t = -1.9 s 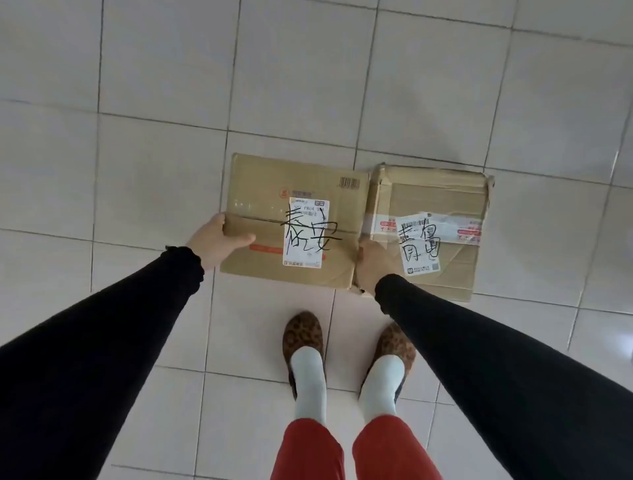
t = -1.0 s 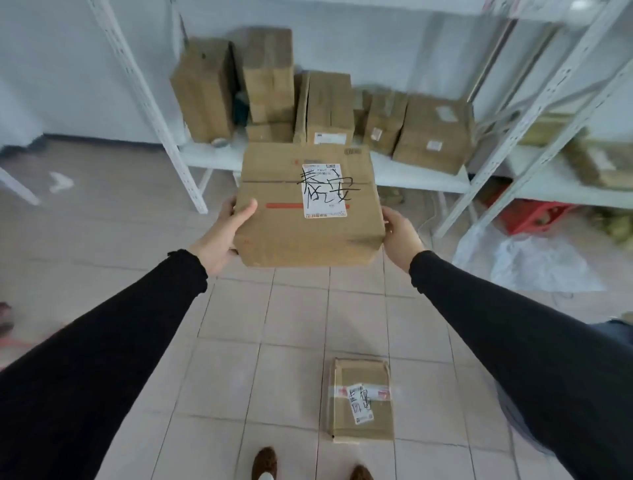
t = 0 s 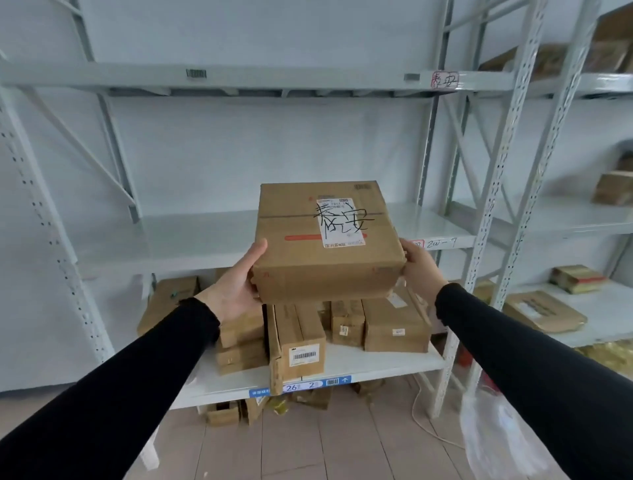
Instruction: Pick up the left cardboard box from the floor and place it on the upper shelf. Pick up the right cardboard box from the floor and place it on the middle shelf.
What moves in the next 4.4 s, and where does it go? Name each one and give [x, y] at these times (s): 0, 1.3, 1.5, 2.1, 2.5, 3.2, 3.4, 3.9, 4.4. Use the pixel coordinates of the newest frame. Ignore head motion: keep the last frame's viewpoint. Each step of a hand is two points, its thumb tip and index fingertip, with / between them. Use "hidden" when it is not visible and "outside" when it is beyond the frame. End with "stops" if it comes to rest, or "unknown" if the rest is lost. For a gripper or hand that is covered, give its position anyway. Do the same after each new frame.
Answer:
cardboard box with orange stripe: [326, 239] [396, 14] [405, 14] [403, 39] [404, 41] [397, 49] [398, 48] [390, 50] hidden
left hand: [267, 242]/[282, 246] [357, 2]/[359, 8] outside/[366, 3] [372, 1]/[374, 19] [377, 30]/[362, 8] [358, 58]/[352, 37] [358, 56]/[345, 33] [333, 97]/[335, 86] [287, 225]/[286, 211]
right hand: [404, 263]/[382, 242] [459, 70]/[452, 61] [459, 63]/[454, 55] [433, 61]/[442, 50] [435, 60]/[443, 63] [427, 70]/[435, 71] [434, 62]/[439, 67] [400, 101]/[399, 90] [347, 220]/[346, 210]

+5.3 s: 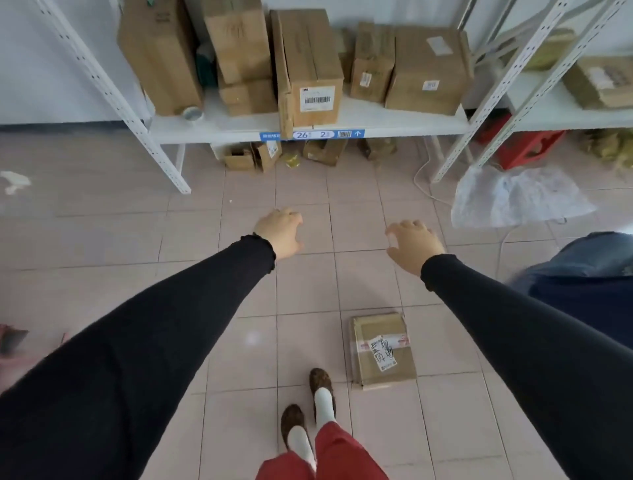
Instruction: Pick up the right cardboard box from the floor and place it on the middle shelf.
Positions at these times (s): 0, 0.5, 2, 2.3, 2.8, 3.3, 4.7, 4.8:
cardboard box with red and white tape: [383, 349] [383, 349] [384, 300] [403, 187] outside outside outside outside
left hand: [301, 242]/[297, 222] [339, 369]/[332, 353] [369, 311]/[354, 309] [380, 206]/[356, 202] outside outside outside outside
right hand: [392, 246]/[388, 232] [418, 361]/[410, 350] [440, 327]/[432, 321] [483, 231]/[473, 219] [596, 42]/[581, 32] outside outside outside

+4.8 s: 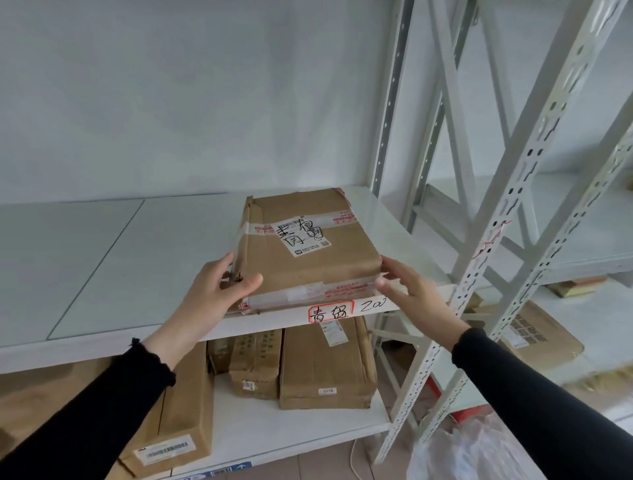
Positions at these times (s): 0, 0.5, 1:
cardboard box with red and white tape: [305, 248] [295, 229] [291, 224]
left hand: [259, 271]/[237, 246] [258, 260]/[237, 240] [253, 252]/[232, 232]
right hand: [375, 279]/[372, 258] [351, 255]/[352, 238] [347, 249]/[350, 231]

